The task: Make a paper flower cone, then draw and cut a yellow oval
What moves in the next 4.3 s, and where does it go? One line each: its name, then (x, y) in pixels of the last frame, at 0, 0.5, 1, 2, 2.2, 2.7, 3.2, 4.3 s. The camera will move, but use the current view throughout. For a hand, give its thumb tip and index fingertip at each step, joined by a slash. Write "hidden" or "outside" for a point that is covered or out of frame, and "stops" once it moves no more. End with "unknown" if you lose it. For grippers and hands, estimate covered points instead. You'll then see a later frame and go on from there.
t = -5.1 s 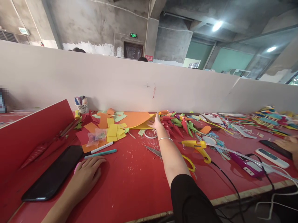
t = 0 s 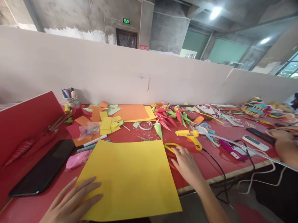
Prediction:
scissors with yellow and orange handles: (164, 147) (159, 149) (144, 120) (139, 114) stops
teal marker pen: (91, 147) (91, 147) (91, 147) (91, 147) (91, 147) (91, 147) (117, 132) (157, 147)
right hand: (174, 158)/(172, 150) (171, 161)/(168, 152) (152, 126)/(152, 124) (132, 119)/(133, 119) (126, 131)/(124, 127) (98, 147)/(99, 145) (117, 128)/(120, 129) (151, 143)/(147, 143)

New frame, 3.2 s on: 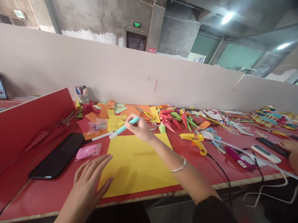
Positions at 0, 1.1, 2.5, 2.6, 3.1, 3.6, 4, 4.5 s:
teal marker pen: (125, 128) (162, 145) (135, 144) (138, 148) (133, 158) (137, 161) (134, 160) (132, 149)
left hand: (107, 178)/(109, 159) (97, 167)/(97, 171) (116, 142)/(114, 143) (115, 142)/(114, 143) (115, 142)/(114, 142) (115, 141)/(112, 141) (114, 142)/(113, 142) (114, 142)/(115, 139)
right hand: (124, 125)/(127, 126) (156, 142)/(152, 142) (134, 144)/(132, 146) (136, 143)/(134, 151) (130, 154)/(129, 161) (134, 155)/(134, 165) (130, 155)/(132, 164) (131, 145)/(130, 152)

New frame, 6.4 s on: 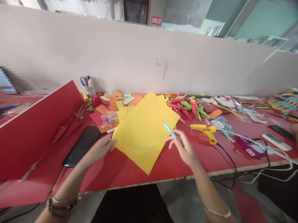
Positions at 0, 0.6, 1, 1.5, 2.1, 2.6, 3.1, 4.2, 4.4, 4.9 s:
large yellow paper sheet: (147, 130) (153, 139) (153, 139) (153, 139) (152, 142) stops
teal marker pen: (171, 132) (149, 138) (144, 133) (147, 139) (152, 136) (145, 133) (150, 149) (143, 132) (147, 130) (142, 132)
left hand: (117, 140)/(113, 146) (126, 141)/(121, 145) (125, 142)/(121, 146) (125, 143)/(121, 148) (126, 149)/(120, 156) (126, 156)/(120, 164) (126, 158)/(121, 168) (127, 158)/(124, 166) (127, 156)/(123, 167) (126, 155)/(123, 169)
right hand: (175, 138)/(170, 133) (147, 135)/(150, 136) (144, 130)/(145, 131) (147, 136)/(149, 137) (152, 132)/(153, 134) (147, 129)/(148, 132) (150, 145)/(151, 147) (144, 129)/(144, 131) (147, 128)/(148, 131) (143, 128)/(144, 131)

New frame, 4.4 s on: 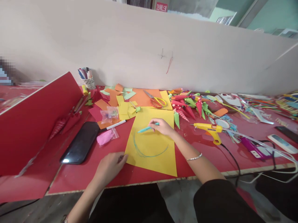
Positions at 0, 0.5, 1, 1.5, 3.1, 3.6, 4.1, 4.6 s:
large yellow paper sheet: (152, 140) (152, 140) (152, 140) (152, 140) (133, 117) (143, 136) (147, 141) (144, 140)
teal marker pen: (149, 128) (143, 129) (146, 137) (153, 119) (180, 133) (176, 131) (173, 129) (169, 127)
left hand: (127, 154)/(123, 165) (126, 153)/(122, 167) (127, 155)/(123, 168) (127, 156)/(123, 172) (122, 143)/(128, 148) (134, 153)/(134, 166) (105, 147)/(113, 151) (120, 147)/(116, 154)
right hand: (149, 126)/(149, 129) (144, 126)/(145, 128) (148, 132)/(149, 135) (155, 116)/(155, 119) (179, 141)/(175, 137) (173, 138)/(167, 137) (177, 137)/(173, 136) (174, 130)/(170, 122)

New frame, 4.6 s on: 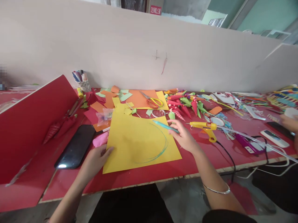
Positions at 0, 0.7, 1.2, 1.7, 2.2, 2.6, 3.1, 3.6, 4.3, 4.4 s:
large yellow paper sheet: (141, 141) (143, 144) (143, 144) (143, 144) (147, 149) (149, 151) (151, 152) (155, 156) (158, 161) (158, 162)
teal marker pen: (165, 126) (141, 146) (145, 141) (145, 127) (142, 136) (157, 133) (152, 130) (150, 146) (167, 136) (162, 137)
left hand: (117, 149)/(113, 156) (118, 149)/(112, 157) (118, 150)/(112, 160) (119, 151)/(113, 161) (122, 156)/(117, 167) (127, 161)/(120, 173) (125, 152)/(119, 166) (126, 148)/(121, 162) (131, 163)/(126, 179) (131, 163)/(126, 179)
right hand: (170, 130)/(166, 122) (144, 145)/(141, 146) (148, 138)/(146, 139) (148, 128)/(147, 128) (145, 135)/(144, 135) (159, 133)/(158, 133) (154, 132)/(153, 131) (152, 146)/(151, 145) (168, 138)/(169, 137) (163, 139)/(164, 138)

